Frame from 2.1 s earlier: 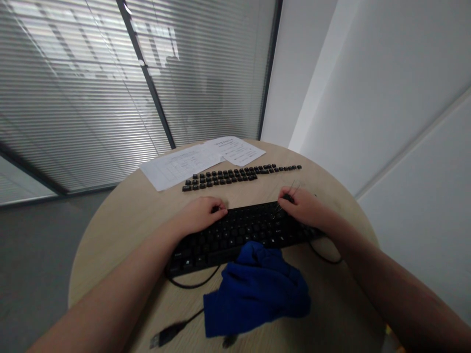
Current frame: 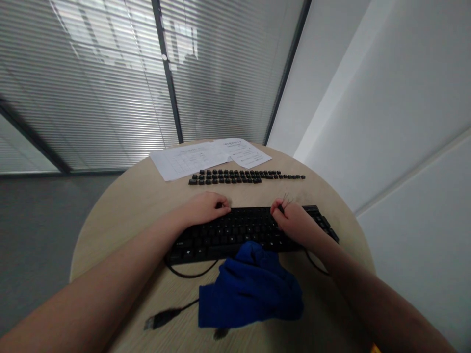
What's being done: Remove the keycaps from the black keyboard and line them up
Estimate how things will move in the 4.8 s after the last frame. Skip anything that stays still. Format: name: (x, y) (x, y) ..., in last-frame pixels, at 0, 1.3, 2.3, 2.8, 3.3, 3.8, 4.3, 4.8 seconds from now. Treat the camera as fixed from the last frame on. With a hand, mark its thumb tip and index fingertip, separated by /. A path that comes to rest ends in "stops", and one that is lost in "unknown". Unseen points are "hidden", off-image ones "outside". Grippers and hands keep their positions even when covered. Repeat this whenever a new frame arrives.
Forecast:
keycap puller with black handle: (281, 209) (292, 216) (269, 233) (261, 229) (283, 211) (271, 244) (289, 218) (283, 182)
black keycap: hidden hidden (255, 217) (250, 214) (246, 210) (259, 228) (276, 213) (268, 182)
left hand: (229, 210)/(226, 213) (232, 216)/(226, 215) (258, 221)/(251, 221) (248, 218)/(244, 219) (247, 213)/(242, 215) (256, 231)/(255, 232) (252, 218)/(255, 211) (230, 201)/(227, 202)
right hand: (275, 213)/(273, 216) (282, 214)/(282, 224) (267, 243)/(260, 242) (262, 236)/(256, 238) (282, 214)/(274, 212) (264, 237)/(259, 232) (274, 217)/(272, 213) (268, 184)/(269, 182)

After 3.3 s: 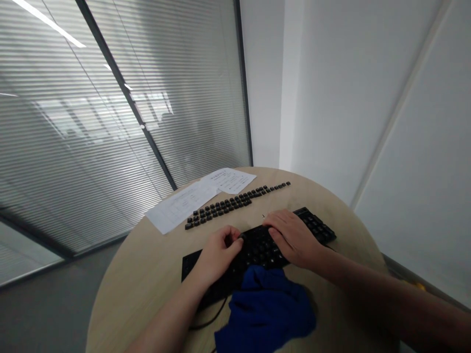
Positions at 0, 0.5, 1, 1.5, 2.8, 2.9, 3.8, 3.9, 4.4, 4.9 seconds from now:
keycap puller with black handle: (272, 227) (271, 262) (282, 231) (273, 195) (292, 196) (291, 198) (283, 217) stops
black keycap: (240, 237) (255, 251) (270, 230) (261, 199) (255, 200) stops
left hand: (242, 240)/(239, 243) (254, 254)/(255, 255) (247, 243)/(249, 235) (227, 233)/(226, 234) (231, 240)/(231, 238) (230, 240)/(232, 238) stops
right hand: (271, 230)/(265, 230) (263, 258)/(257, 254) (269, 234)/(266, 231) (261, 202)/(261, 200) (285, 180)/(272, 185) unknown

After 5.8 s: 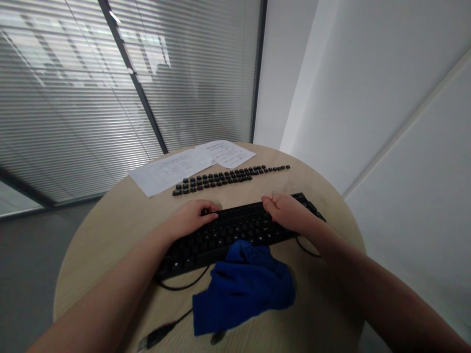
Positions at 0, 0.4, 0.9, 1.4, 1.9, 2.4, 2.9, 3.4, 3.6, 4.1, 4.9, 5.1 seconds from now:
keycap puller with black handle: (274, 202) (279, 199) (279, 198) (280, 199) (256, 213) (249, 224) (261, 205) (256, 214) (274, 196) (282, 182) (269, 176) (269, 176)
black keycap: hidden hidden hidden (262, 203) (238, 206) (231, 213) (229, 214) (240, 213) (261, 195) (270, 183) (258, 180) (257, 178)
left hand: (217, 216)/(217, 215) (216, 215)/(217, 216) (216, 215)/(216, 216) (216, 216)/(216, 217) (227, 211)/(223, 215) (229, 214)/(221, 222) (235, 217)/(227, 226) (237, 220)/(232, 225) (233, 222)/(233, 214) (241, 231)/(240, 212) stops
right hand: (262, 200)/(271, 213) (271, 188)/(274, 204) (274, 186)/(277, 203) (279, 184)/(279, 201) (256, 217)/(254, 224) (249, 225)/(246, 229) (255, 206)/(244, 201) (245, 220)/(244, 214) (265, 199)/(265, 196) (271, 186)/(273, 184) (260, 181)/(259, 177) (260, 180)/(259, 178)

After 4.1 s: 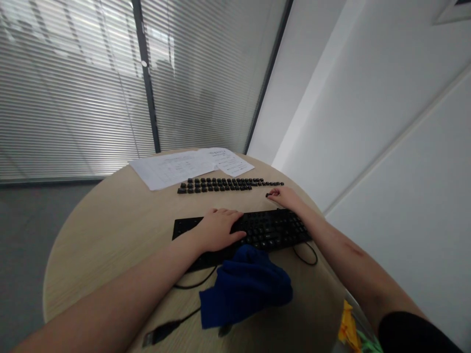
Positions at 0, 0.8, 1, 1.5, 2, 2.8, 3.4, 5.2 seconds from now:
keycap puller with black handle: (278, 195) (267, 189) (267, 188) (271, 183) (279, 192) (295, 210) (291, 211) (292, 220)
black keycap: (268, 195) (257, 191) (256, 189) stops
right hand: (269, 197)/(270, 197) (259, 192)/(257, 188) (259, 191)/(258, 189) (265, 182)/(264, 182) unknown

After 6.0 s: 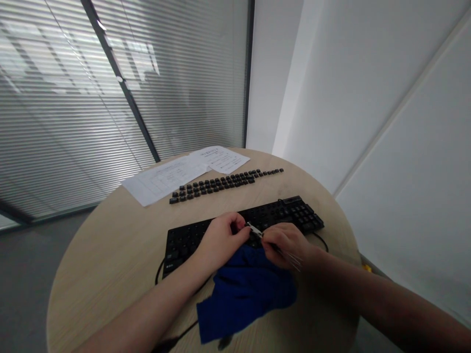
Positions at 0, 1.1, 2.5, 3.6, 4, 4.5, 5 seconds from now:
keycap puller with black handle: (268, 240) (273, 243) (268, 177) (267, 177) (269, 171) (308, 189) (293, 192)
black keycap: (247, 225) (256, 235) (258, 179) stops
left hand: (249, 229)/(244, 233) (252, 241)/(251, 240) (229, 229)/(229, 231) (228, 223)/(227, 227) (227, 223)/(227, 227) (228, 226)/(228, 221) (230, 226)/(231, 214)
right hand: (267, 245)/(264, 249) (262, 241)/(259, 235) (259, 181)/(257, 179) (261, 181)/(258, 180) (262, 172)/(263, 174) (310, 176)/(305, 185) (291, 194)/(290, 190)

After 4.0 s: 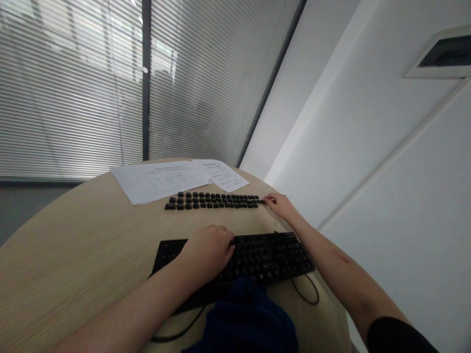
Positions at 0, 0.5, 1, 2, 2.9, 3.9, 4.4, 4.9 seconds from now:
keycap puller with black handle: (272, 200) (311, 228) (295, 227) (298, 236) (292, 235) (290, 233) (285, 236) (288, 233)
left hand: (232, 245)/(228, 250) (231, 249)/(229, 243) (232, 249)/(231, 235) stops
right hand: (265, 199)/(264, 201) (315, 217)/(307, 224) (295, 229)/(291, 224) (299, 228)/(293, 235) (290, 231)/(285, 236) (287, 231)/(282, 237) stops

